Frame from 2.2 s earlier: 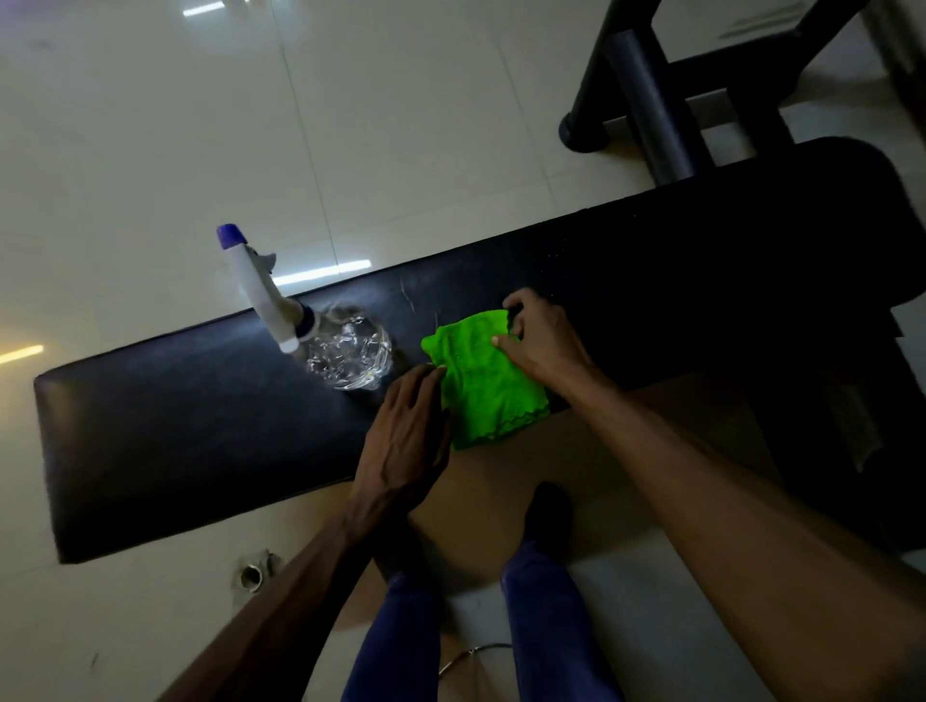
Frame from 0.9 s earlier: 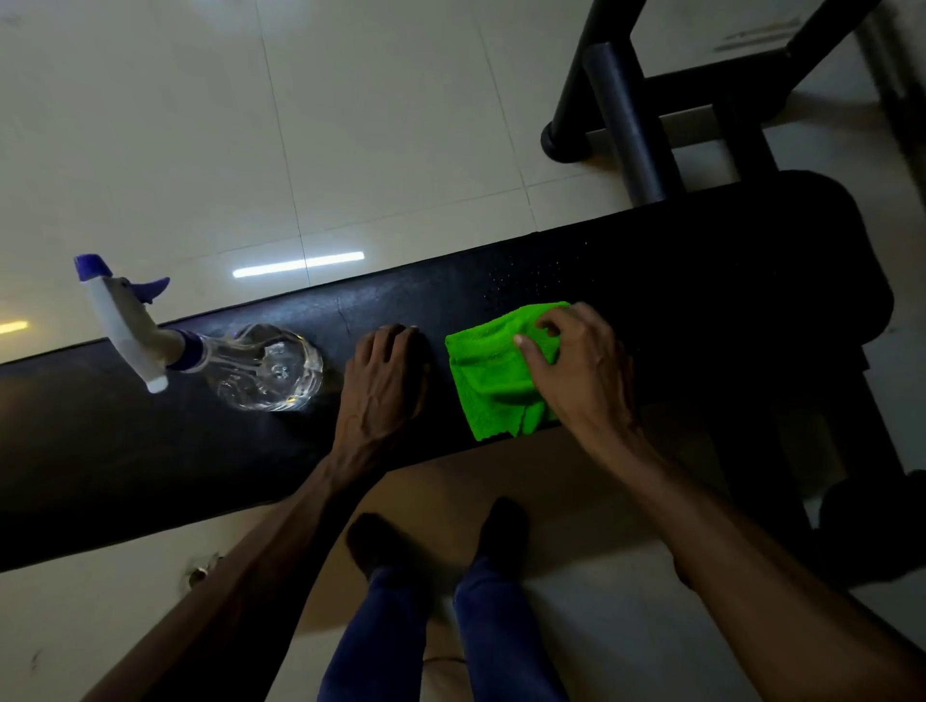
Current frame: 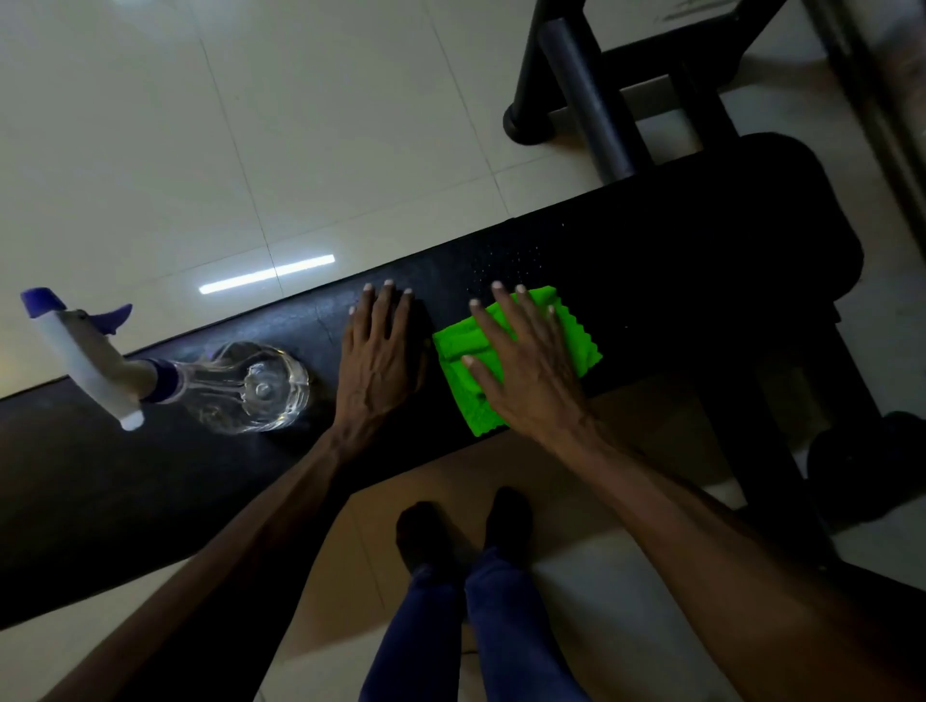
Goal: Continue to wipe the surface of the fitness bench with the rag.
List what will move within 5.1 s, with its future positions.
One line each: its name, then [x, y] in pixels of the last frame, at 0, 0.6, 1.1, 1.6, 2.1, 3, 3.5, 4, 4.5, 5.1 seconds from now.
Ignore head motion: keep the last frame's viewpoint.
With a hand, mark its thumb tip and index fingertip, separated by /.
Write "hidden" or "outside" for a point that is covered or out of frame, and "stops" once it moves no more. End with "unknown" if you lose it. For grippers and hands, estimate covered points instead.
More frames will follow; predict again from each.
green rag: [515, 356] [515, 334] [495, 307] [494, 287] [503, 274] [566, 252] [566, 251] [604, 231] [638, 218] [732, 180]
left hand: [423, 342]/[402, 295] [421, 343]/[404, 297] [421, 343]/[401, 296] [422, 344]/[403, 295] [421, 339]/[403, 294] [492, 289]/[471, 245] [492, 283]/[471, 242] [534, 256]/[512, 221] [581, 234]/[553, 205] [648, 210]/[617, 182]
right hand: [470, 357]/[479, 305] [465, 345]/[470, 290] [453, 324]/[446, 273] [458, 305]/[445, 258] [472, 290]/[455, 249] [543, 262]/[525, 224] [539, 264]/[521, 226] [573, 237]/[556, 202] [625, 226]/[603, 191] [720, 174]/[705, 149]

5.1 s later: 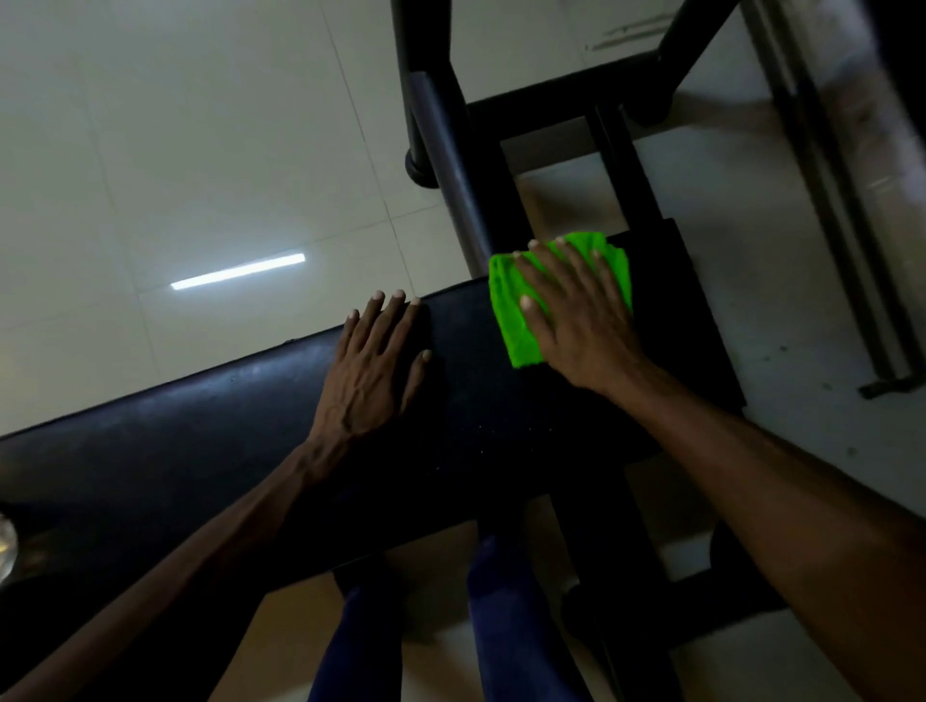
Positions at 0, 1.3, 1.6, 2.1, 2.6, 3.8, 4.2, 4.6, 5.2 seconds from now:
green rag: [560, 295] [627, 325] [628, 325] [648, 335] [650, 384] [647, 412] [612, 421] [577, 440] [574, 450]
left hand: [423, 352]/[410, 304] [476, 343]/[464, 290] [550, 322]/[537, 272] [564, 326]/[557, 275] [555, 332]/[556, 279] [483, 382]/[488, 327] [434, 396]/[431, 336] [418, 419]/[410, 359] [370, 430]/[364, 371]
right hand: [528, 300]/[524, 262] [598, 340]/[587, 287] [592, 328]/[599, 276] [617, 335]/[624, 283] [621, 383]/[635, 330] [609, 398]/[623, 348] [574, 428]/[573, 374] [538, 457]/[531, 405] [537, 461]/[536, 408]

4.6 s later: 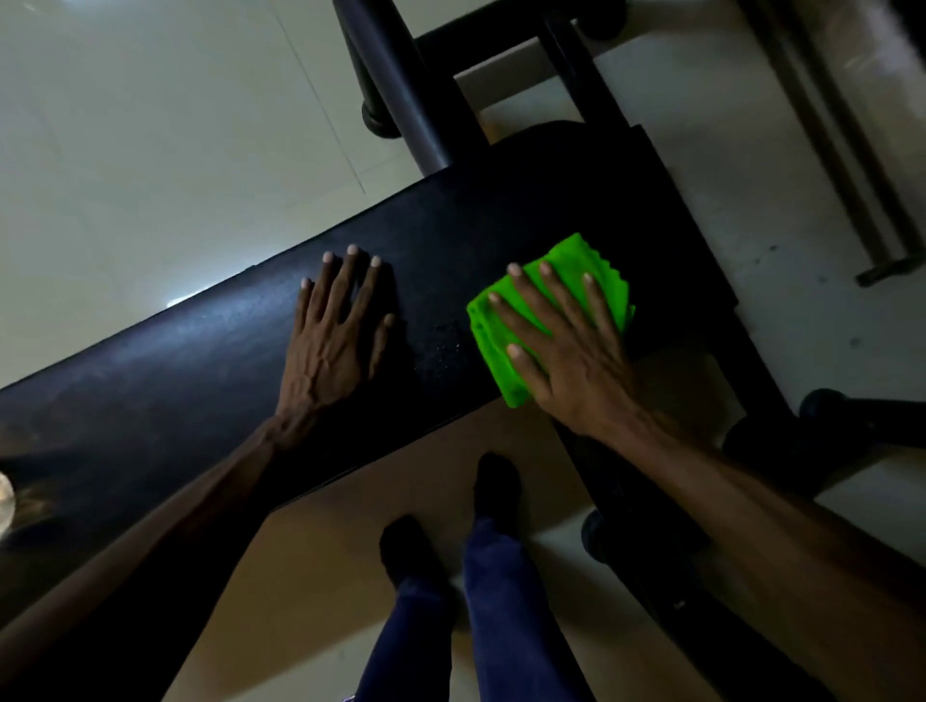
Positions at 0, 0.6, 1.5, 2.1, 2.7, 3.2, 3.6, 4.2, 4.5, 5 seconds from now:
green rag: [550, 317] [547, 326] [424, 394] [396, 406] [436, 410] [535, 359] [613, 246] [588, 265] [586, 267] [97, 472]
left hand: [386, 317]/[371, 260] [339, 333]/[326, 279] [241, 401]/[227, 347] [217, 414]/[193, 360] [228, 419]/[213, 362] [429, 354]/[422, 293] [449, 333]/[444, 280] [559, 263]/[508, 225] [546, 266]/[524, 257] [91, 474]/[66, 463]
right hand: [514, 342]/[499, 290] [513, 346]/[503, 291] [396, 428]/[374, 376] [372, 438]/[351, 391] [424, 440]/[404, 389] [507, 379]/[514, 323] [582, 234]/[604, 181] [650, 233]/[641, 200] [635, 232]/[635, 204] [209, 371]/[199, 330]

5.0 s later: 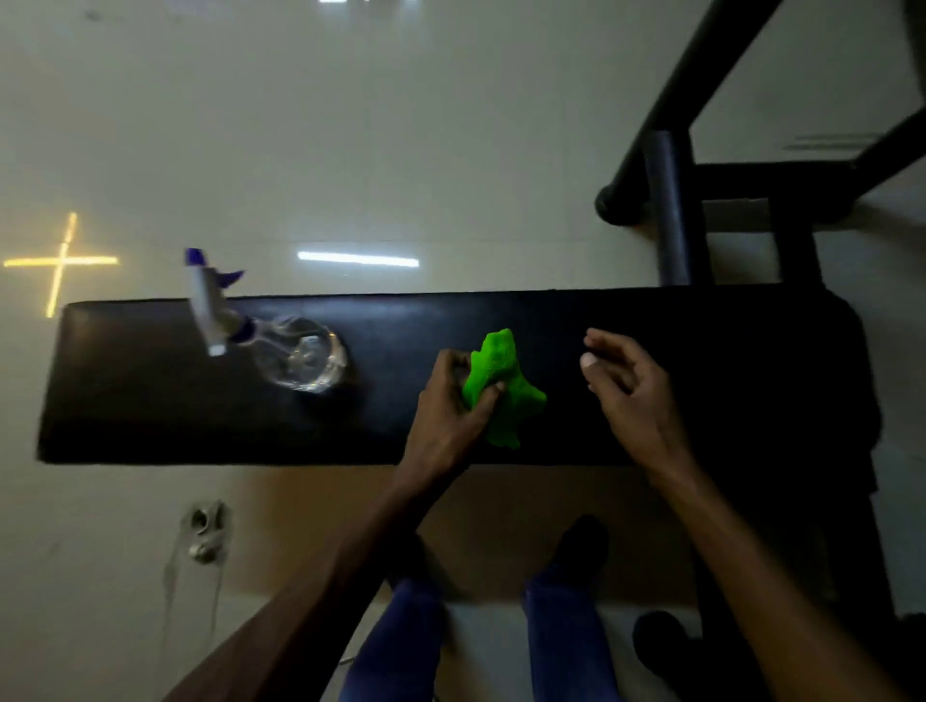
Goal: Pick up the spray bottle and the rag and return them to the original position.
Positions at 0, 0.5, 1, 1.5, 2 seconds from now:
green rag: [501, 385] [205, 444] [168, 385] [186, 347] [204, 526]
clear spray bottle with white and blue nozzle: [275, 343] [275, 343] [286, 343] [343, 358] [358, 649]
left hand: [503, 385]/[479, 371] [199, 447]/[183, 436] [165, 384]/[151, 372] [175, 354]/[170, 330] [182, 538]/[210, 490]
right hand: [585, 357]/[587, 329] [284, 387]/[295, 334] [259, 379]/[285, 321] [286, 379]/[343, 336] [287, 656]/[366, 647]

